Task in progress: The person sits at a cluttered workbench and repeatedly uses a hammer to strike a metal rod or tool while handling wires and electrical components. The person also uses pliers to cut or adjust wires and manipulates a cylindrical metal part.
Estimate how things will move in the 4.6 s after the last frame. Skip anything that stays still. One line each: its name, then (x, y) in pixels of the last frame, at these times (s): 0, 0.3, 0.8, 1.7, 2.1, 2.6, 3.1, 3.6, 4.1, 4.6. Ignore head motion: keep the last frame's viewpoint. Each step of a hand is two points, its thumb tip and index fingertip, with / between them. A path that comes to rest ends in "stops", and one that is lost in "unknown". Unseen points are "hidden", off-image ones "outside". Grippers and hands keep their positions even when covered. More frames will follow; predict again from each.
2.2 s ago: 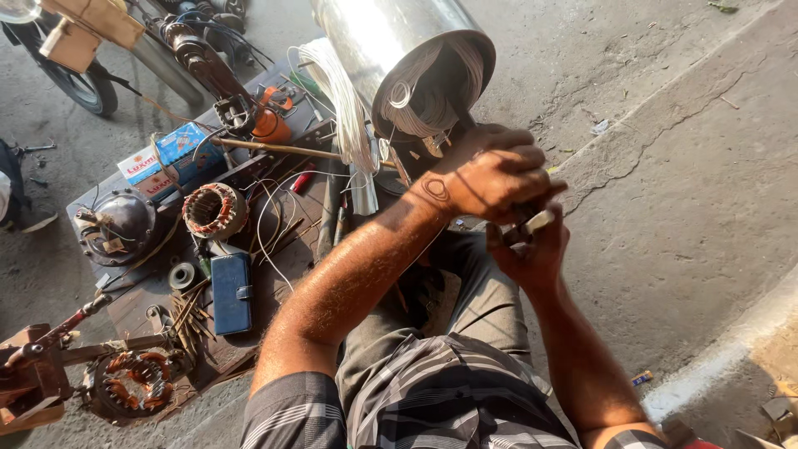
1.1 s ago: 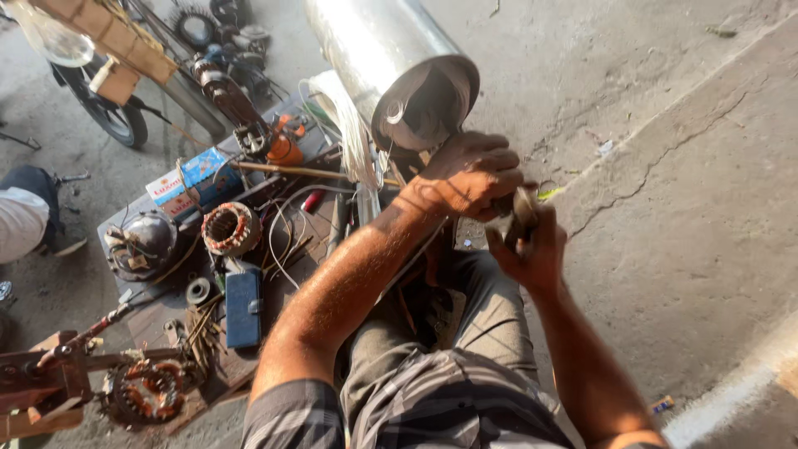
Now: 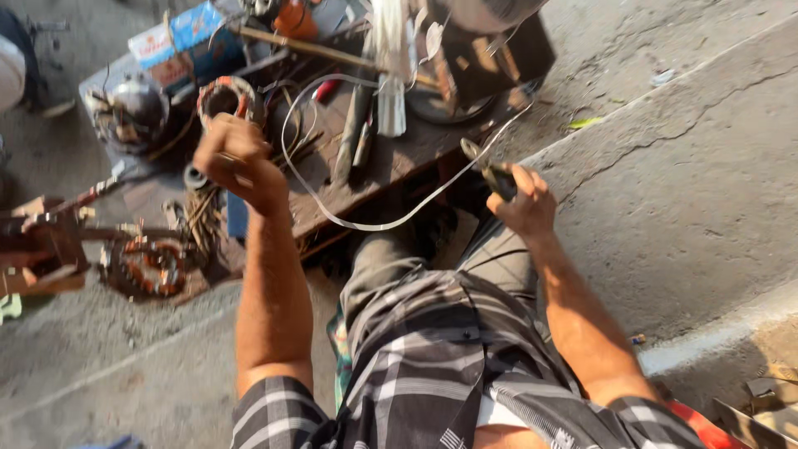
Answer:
combination pliers: (490, 172) (450, 131) stops
steel rod tool: (435, 97) (387, 109) (312, 127) stops
steel motor cylinder with white windings: (486, 12) (486, 12) (486, 12) outside outside outside outside outside outside outside
dark metal swivel stand: (496, 62) (496, 62) (496, 62) (496, 62) (496, 62) (496, 62) (496, 62) (496, 62) outside (451, 0)
coil of white wire: (391, 31) (391, 31) (391, 31) (391, 31) (391, 31) (391, 31) (391, 31) (391, 31) (411, 21) (544, 70)
loose white wire strand: (368, 227) (368, 227) (368, 227) (368, 227) (368, 227) (413, 212) (416, 217) (399, 226) hidden hidden
left hand: (227, 137)/(256, 150) (253, 122)/(258, 121) (305, 71)/(291, 50) outside (479, 2)/outside outside outside outside (286, 2)/outside (400, 69)/(372, 27)
right hand: (495, 188)/(511, 165) (455, 156)/(463, 121) (548, 125)/(544, 128) (609, 63)/(594, 64) (693, 65)/(641, 91) (488, 46)/(488, 36) (479, 24)/(486, 4) (540, 70)/(553, 64) outside (704, 102)/(706, 104)

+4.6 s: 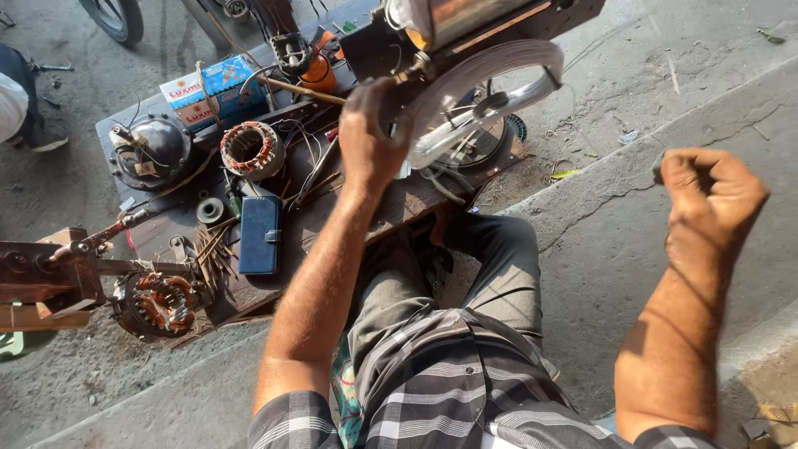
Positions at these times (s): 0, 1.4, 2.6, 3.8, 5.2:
steel motor cylinder with white windings: (468, 17) (492, 27) (491, 7) (486, 17) (484, 18)
dark metal swivel stand: (461, 60) (484, 113) (485, 100) (487, 114) (493, 108)
left hand: (412, 113)/(391, 75) (457, 34)/(434, 1) (474, 71)/(471, 17) (489, 75)/(451, 54) (479, 77)/(458, 46)
right hand: (672, 158)/(674, 160) (509, 27)/outside (516, 19)/outside (520, 45)/(525, 12) (520, 44)/(528, 37)

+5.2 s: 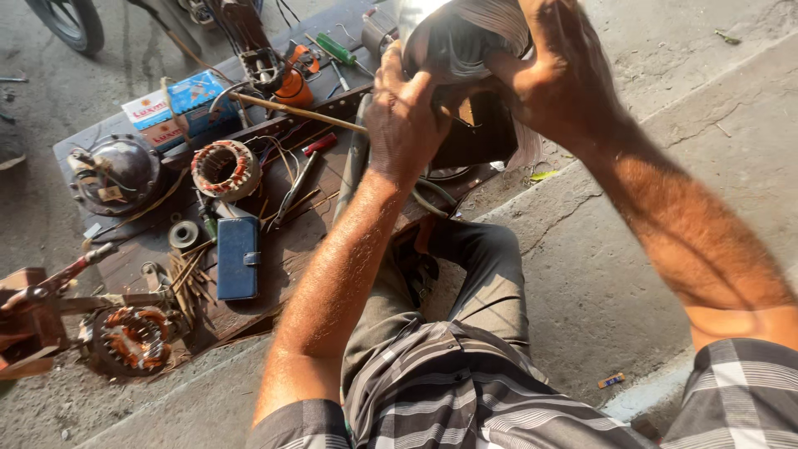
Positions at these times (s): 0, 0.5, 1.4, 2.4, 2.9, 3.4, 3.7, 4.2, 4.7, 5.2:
steel motor cylinder with white windings: (461, 37) (472, 19) (474, 28) hidden hidden hidden (480, 48) (480, 48) (480, 48) (465, 30)
dark metal swivel stand: (474, 125) (481, 105) (472, 128) (461, 131) stops
thin wooden wedge stick: hidden hidden hidden (310, 195) (311, 190) (374, 221) (408, 229) (489, 129) (465, 107) (477, 86)
left hand: (459, 95)/(436, 66) (451, 122)/(393, 50) (436, 134)/(396, 52) (301, 216)/(291, 204) (295, 188)/(297, 187) (342, 209)/(352, 202) (379, 217)/(382, 205) (426, 81)/(371, 12) (429, 80)/(412, 20) (437, 115)/(442, 40)
right hand: (500, 66)/(508, 59) (424, 195)/(467, 172) (458, 264)/(503, 258) (430, 309)/(434, 301) (422, 305)/(425, 295) (385, 237)/(385, 224) (432, 241)/(434, 234) (490, 151)/(505, 156) (461, 115)/(470, 112) (476, 113)/(492, 112)

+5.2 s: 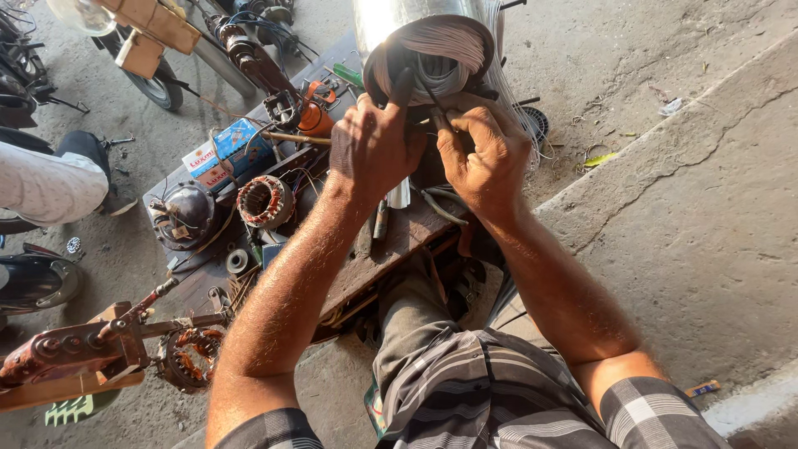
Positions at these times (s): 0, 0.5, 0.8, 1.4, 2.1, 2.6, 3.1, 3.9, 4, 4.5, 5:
steel motor cylinder with white windings: (425, 47) (426, 49) (422, 46) (424, 46) (429, 52) (429, 52) (429, 52) (438, 44) (440, 44) (420, 73) (411, 76)
left hand: (421, 132)/(405, 63) (429, 134)/(408, 73) (421, 143)/(400, 90) (418, 141)/(408, 76) (415, 143)/(390, 101) (388, 162)/(387, 138) (399, 111)/(353, 59) (401, 52)/outside (400, 56)/outside (388, 84)/(359, 37) (349, 211)/(345, 209)
right hand: (442, 127)/(456, 124) (440, 128)/(449, 123) (436, 130)/(441, 124) (438, 140)/(432, 128) (429, 133)/(431, 116) (410, 215)/(406, 201) (402, 222)/(409, 206) (413, 118)/(418, 114) (412, 118)/(417, 114) (409, 105)/(398, 100) (440, 241)/(452, 234)

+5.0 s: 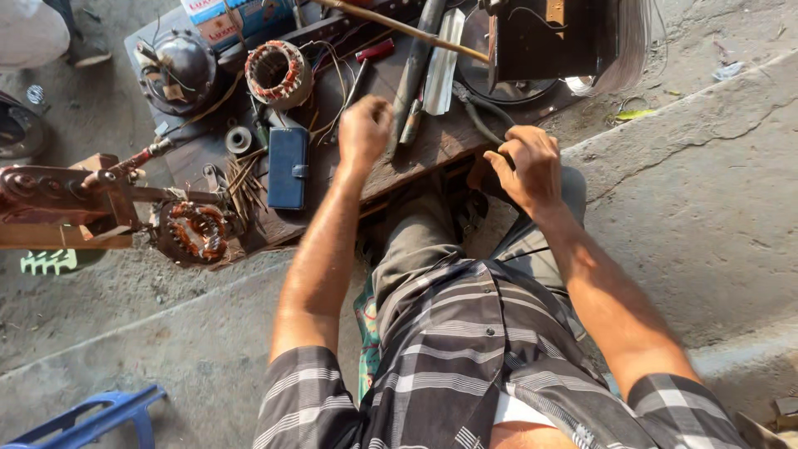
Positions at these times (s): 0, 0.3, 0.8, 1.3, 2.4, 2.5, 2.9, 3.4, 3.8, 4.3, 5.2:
combination pliers: (483, 114) (486, 103) (494, 162) (507, 180) (596, 224) (616, 243) (589, 234) (550, 228) (541, 271) (537, 227) (544, 244)
steel rod tool: (358, 82) (362, 72) (358, 76) (370, 77) (452, 44) (514, 40) (534, 11) (540, 8) (541, 9) (543, 2) outside
left hand: (391, 97)/(386, 95) (368, 110)/(363, 91) (360, 104)/(348, 88) (373, 96)/(374, 64) (470, 131)/(465, 112) (514, 146)/(514, 120) (529, 120)/(534, 97) (528, 120)/(533, 100) (526, 119)/(538, 99) (524, 116)/(537, 94) (535, 99)/(538, 72)
right hand: (487, 155)/(503, 149) (485, 139)/(503, 127) (499, 191)/(506, 196) (518, 219)/(526, 203) (562, 230)/(605, 186) (573, 195)/(626, 165) (596, 205)/(646, 174) (590, 177)/(613, 166) (572, 198)/(600, 179) (595, 160)/(619, 161) (566, 163)/(608, 150)

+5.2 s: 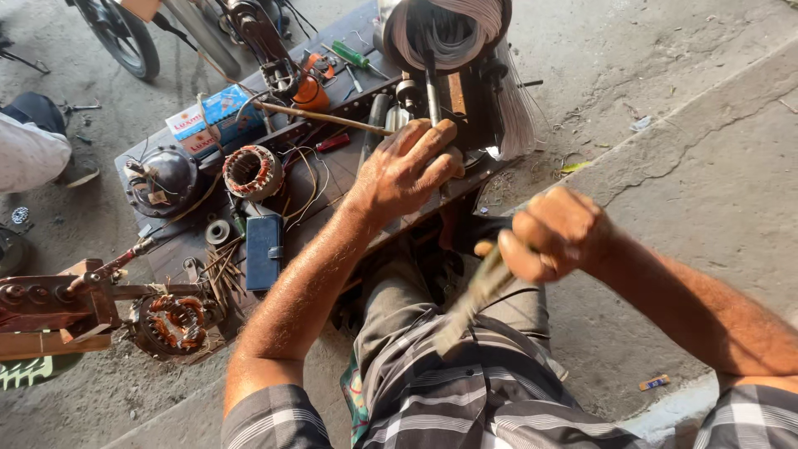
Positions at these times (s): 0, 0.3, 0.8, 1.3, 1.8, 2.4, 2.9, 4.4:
combination pliers: (480, 292) (489, 294) (502, 284) (498, 284) (466, 240) (476, 251) (464, 214) (477, 180)
steel rod tool: (434, 100) (435, 101) (454, 121) (437, 106) (436, 104) (432, 99) (433, 93) (441, 87)
left hand: (454, 178)/(448, 160) (455, 175)/(452, 158) (463, 198)/(466, 177) (456, 179)/(454, 162) (449, 177)/(451, 160) (444, 169)/(448, 153) (451, 164)/(451, 146) (457, 160)/(461, 139)
right hand: (485, 223)/(510, 209) (486, 233)/(515, 207) (509, 241)/(523, 224) (504, 227)/(521, 215) (495, 230)/(514, 201) (500, 196)/(516, 192) (479, 213)/(509, 182) (487, 209)/(518, 177)

